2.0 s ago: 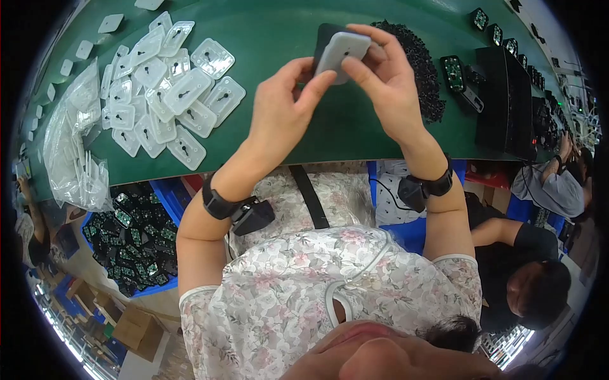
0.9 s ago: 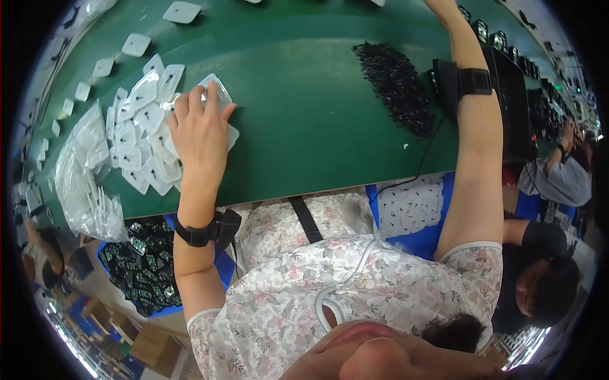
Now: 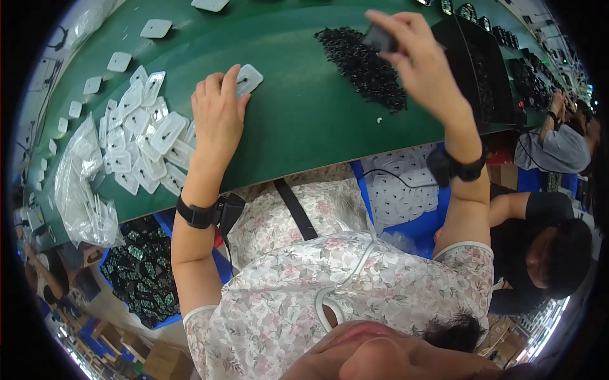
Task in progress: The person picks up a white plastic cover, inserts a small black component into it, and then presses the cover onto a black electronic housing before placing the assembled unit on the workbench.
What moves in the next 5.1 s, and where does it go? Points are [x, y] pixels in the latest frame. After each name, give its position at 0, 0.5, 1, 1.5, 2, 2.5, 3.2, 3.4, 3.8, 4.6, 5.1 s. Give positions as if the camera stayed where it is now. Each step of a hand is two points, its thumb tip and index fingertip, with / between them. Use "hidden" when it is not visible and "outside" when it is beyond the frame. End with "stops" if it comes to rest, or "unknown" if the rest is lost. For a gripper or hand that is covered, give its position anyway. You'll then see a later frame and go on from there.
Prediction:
black electronic housing: [381, 38] [316, 111] [301, 100] [273, 116] [281, 108] outside outside stops
white plastic cover: [245, 82] [277, 109] [277, 116] [291, 76] [309, 31] outside outside stops
black electronic housing: [431, 76] [431, 76] [431, 76] [431, 76] [431, 76] [431, 76] [431, 76] [431, 76] [431, 74] [266, 107] [274, 107]
white plastic cover: [198, 133] [198, 133] [198, 133] [198, 133] [198, 133] [198, 133] [210, 131] [207, 131] [248, 107] [266, 119] [268, 106]
left hand: [242, 96]/[237, 65] [270, 125]/[273, 92] [255, 123]/[256, 90] [246, 133]/[270, 106] [272, 119]/[267, 93] [294, 105]/[279, 77] [220, 148]/[200, 119] [210, 143]/[207, 118] [249, 121]/[259, 92] [239, 128]/[254, 96] [250, 135]/[263, 105]
right hand: [397, 50]/[374, 18] [331, 143]/[331, 114] [326, 112]/[321, 87] [298, 124]/[282, 106] [299, 104]/[291, 81] outside outside outside [434, 84]/[438, 64] [288, 113]/[271, 91] [294, 118]/[274, 97]

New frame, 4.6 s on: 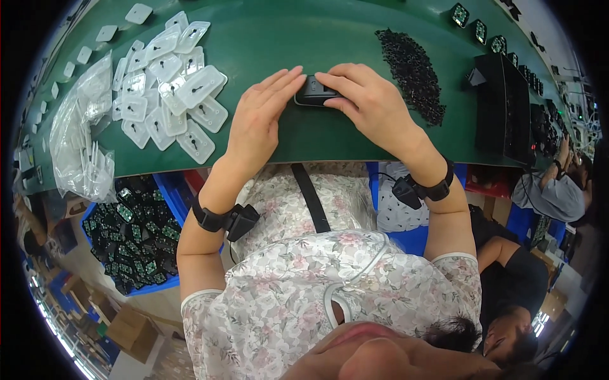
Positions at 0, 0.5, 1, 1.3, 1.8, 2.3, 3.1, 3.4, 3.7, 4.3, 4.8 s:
black electronic housing: [318, 90] [323, 94] [320, 64] [323, 52] outside outside outside stops
white plastic cover: [312, 102] [319, 89] [325, 77] [325, 57] outside outside outside stops
black electronic housing: [475, 78] [475, 78] [475, 78] [475, 78] [475, 78] [475, 78] [475, 78] [475, 78] [475, 89] [359, 113] [331, 80]
white plastic cover: [192, 36] [192, 36] [192, 36] [192, 36] [192, 36] [192, 36] [192, 36] [192, 31] [209, 25] [322, 74] [310, 79]
left hand: [276, 104]/[303, 76] [286, 114]/[309, 86] [311, 84]/[300, 65] [313, 70]/[313, 68] [310, 74]/[304, 58] [343, 97]/[339, 77] [231, 45]/[214, 20] [197, 42]/[191, 20] [206, 37]/[208, 7] [305, 92]/[318, 60] [291, 86]/[306, 57]
right hand: [333, 101]/[322, 76] [337, 108]/[324, 82] [339, 66]/[331, 41] [323, 58]/[331, 24] outside outside outside [484, 34]/[480, 27] [480, 83]/[473, 67] [371, 127]/[373, 101] [354, 97]/[340, 71]

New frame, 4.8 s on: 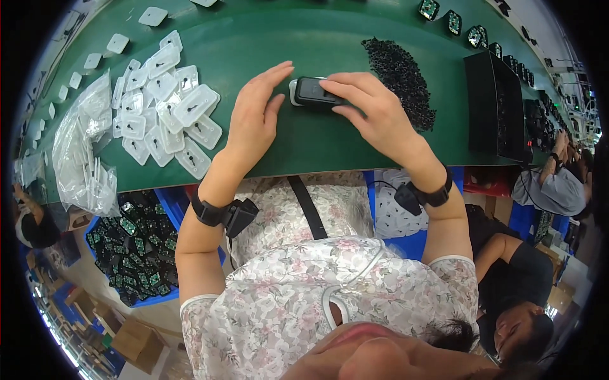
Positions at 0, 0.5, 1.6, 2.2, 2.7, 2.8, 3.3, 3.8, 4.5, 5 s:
black electronic housing: [318, 92] [318, 93] outside outside outside stops
white plastic cover: [299, 92] hidden outside outside outside stops
white plastic cover: hidden hidden hidden hidden hidden hidden hidden [278, 65] [322, 61] [327, 77]
left hand: [281, 100]/[293, 71] [277, 113]/[308, 86] [310, 143]/[312, 118] [291, 138]/[294, 116] [90, 176]/[84, 172] [89, 166]/[82, 166] [77, 171]/[73, 169] [270, 68]/[270, 42] [316, 62]/[322, 52] [317, 72]/[324, 66]
right hand: [342, 107]/[326, 82] [344, 100]/[319, 83] outside outside [441, 23]/[432, 13] [450, 38]/[440, 26] [444, 63]/[440, 56] [373, 31]/[376, 29] [328, 52]/[329, 55] [340, 63]/[336, 53]

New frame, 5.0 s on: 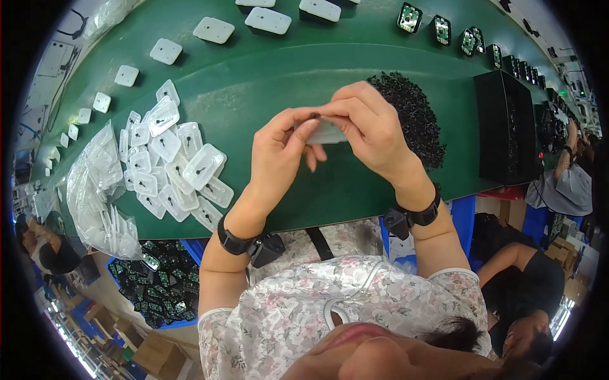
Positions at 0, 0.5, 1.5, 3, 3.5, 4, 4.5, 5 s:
white plastic cover: [324, 130] [331, 133] [319, 113] [303, 133] [301, 134] [302, 147] stops
black electronic housing: [409, 18] [409, 18] [409, 18] [385, 14] [332, 91] [290, 160] [288, 153] [295, 152]
small black component: [315, 116] [326, 103] [316, 119] hidden [303, 130] hidden hidden hidden
left hand: [313, 122]/[321, 114] [327, 133]/[329, 129] [315, 124]/[314, 118] [302, 110]/[295, 101] [297, 145]/[300, 117] [269, 154]/[282, 123] [273, 164]/[291, 133] [295, 150]/[292, 121]
right hand: [336, 112]/[330, 106] [337, 107]/[338, 99] [323, 119]/[327, 118] outside [356, 82]/[346, 57] [319, 135]/[307, 116] [321, 145]/[302, 127] [322, 133]/[313, 105]

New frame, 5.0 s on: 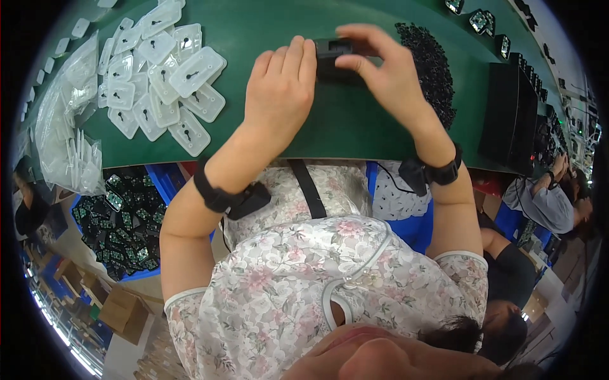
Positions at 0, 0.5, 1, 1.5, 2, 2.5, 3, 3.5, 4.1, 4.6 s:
white plastic cover: [333, 60] [346, 50] outside outside outside outside outside outside hidden hidden
black electronic housing: [331, 55] [342, 30] outside outside outside outside outside outside hidden hidden
white plastic cover: hidden hidden hidden hidden hidden [54, 121] [307, 32] [326, 40] [334, 49] [342, 68]
small black component: hidden hidden hidden hidden hidden [380, 38] [372, 39] [372, 34] [372, 25] [347, 31]
left hand: [306, 75]/[314, 41] [337, 67]/[337, 63] [221, 115]/[214, 92] [85, 138]/[81, 132] [84, 134]/[85, 133] [45, 127]/[47, 120] [296, 33]/[301, 10] [331, 50]/[335, 36] [319, 44]/[314, 19] [337, 67]/[339, 66]
right hand: [343, 62]/[341, 32] [347, 48]/[355, 17] outside outside outside [433, 32]/[433, 28] [377, 39]/[380, 37] [344, 40]/[345, 33] [379, 30]/[382, 24] [362, 35]/[370, 27]

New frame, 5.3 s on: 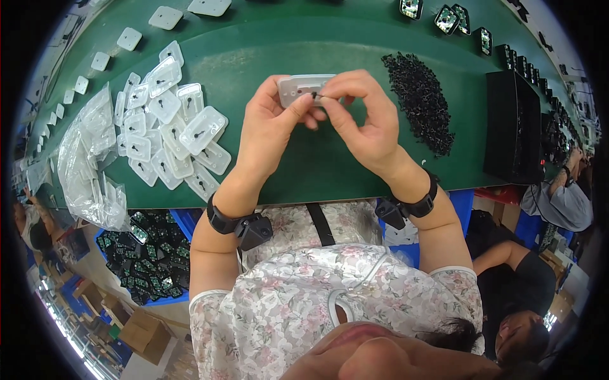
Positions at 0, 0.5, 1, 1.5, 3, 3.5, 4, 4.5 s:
white plastic cover: [306, 90] [318, 82] [317, 84] [333, 97] [307, 112] [312, 104] [316, 96] [344, 22]
black electronic housing: [411, 8] [411, 8] [411, 8] [411, 8] [314, 97] [302, 114] [313, 90] [346, 18]
small black component: [314, 95] [311, 88] [314, 92] hidden [301, 115] hidden hidden hidden
left hand: [305, 90]/[313, 88] [308, 96]/[309, 80] [309, 95]/[312, 92] [324, 104]/[328, 101] [279, 119]/[286, 85] [274, 131]/[298, 101] [304, 100]/[292, 81] [316, 118]/[290, 79]
right hand: [329, 101]/[337, 92] [326, 97]/[332, 93] [319, 103]/[330, 89] [333, 103]/[342, 92] [330, 95]/[323, 74] [319, 116]/[309, 99] [319, 71]/[312, 63] [345, 30]/outside

